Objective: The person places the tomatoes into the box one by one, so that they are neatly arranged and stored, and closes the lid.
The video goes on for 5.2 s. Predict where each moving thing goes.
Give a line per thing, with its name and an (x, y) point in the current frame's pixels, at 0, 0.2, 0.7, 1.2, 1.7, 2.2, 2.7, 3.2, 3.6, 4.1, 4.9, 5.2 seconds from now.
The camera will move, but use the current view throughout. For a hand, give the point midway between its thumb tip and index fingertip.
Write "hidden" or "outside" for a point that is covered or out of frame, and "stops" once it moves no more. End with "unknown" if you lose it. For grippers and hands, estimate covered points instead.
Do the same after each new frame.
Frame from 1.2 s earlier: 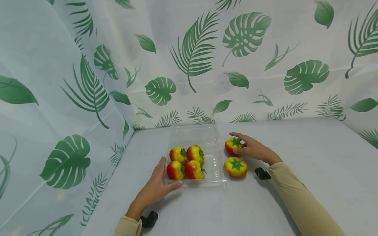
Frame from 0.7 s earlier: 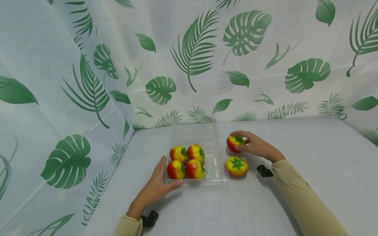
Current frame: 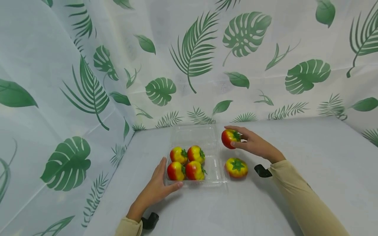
red and yellow tomato: (231, 139) (228, 139) (216, 142) (209, 149) (210, 153) stops
right hand: (233, 136) (231, 138) (220, 143) (213, 149) (214, 155) (215, 158) (215, 158) (214, 155) (216, 149) (225, 146) (235, 158) (235, 164)

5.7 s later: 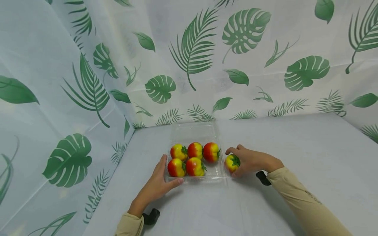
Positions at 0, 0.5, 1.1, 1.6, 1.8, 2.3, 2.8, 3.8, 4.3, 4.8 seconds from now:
red and yellow tomato: (233, 163) (238, 153) (225, 149) (215, 153) (213, 154) (210, 162) (211, 165) stops
right hand: (235, 166) (238, 156) (225, 151) (218, 154) (217, 156) (214, 162) (213, 167) (217, 165) (228, 140) (226, 137)

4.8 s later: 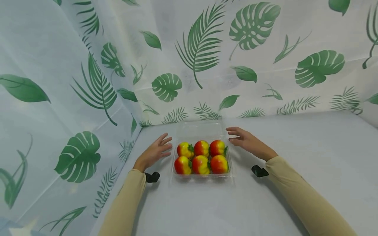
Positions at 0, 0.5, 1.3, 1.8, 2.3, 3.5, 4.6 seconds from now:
clear plastic clamshell box: (201, 152) (201, 152) (200, 148) (200, 149) (200, 155) (199, 159) (199, 160)
left hand: (176, 139) (182, 138) (181, 137) (181, 138) (181, 140) (171, 161) (177, 174)
right hand: (233, 135) (232, 137) (233, 134) (233, 136) (234, 142) (231, 144) (232, 145)

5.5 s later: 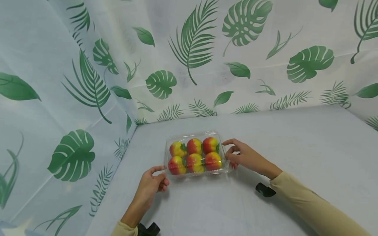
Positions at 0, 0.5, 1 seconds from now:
right hand: (229, 150) (234, 162) (233, 163)

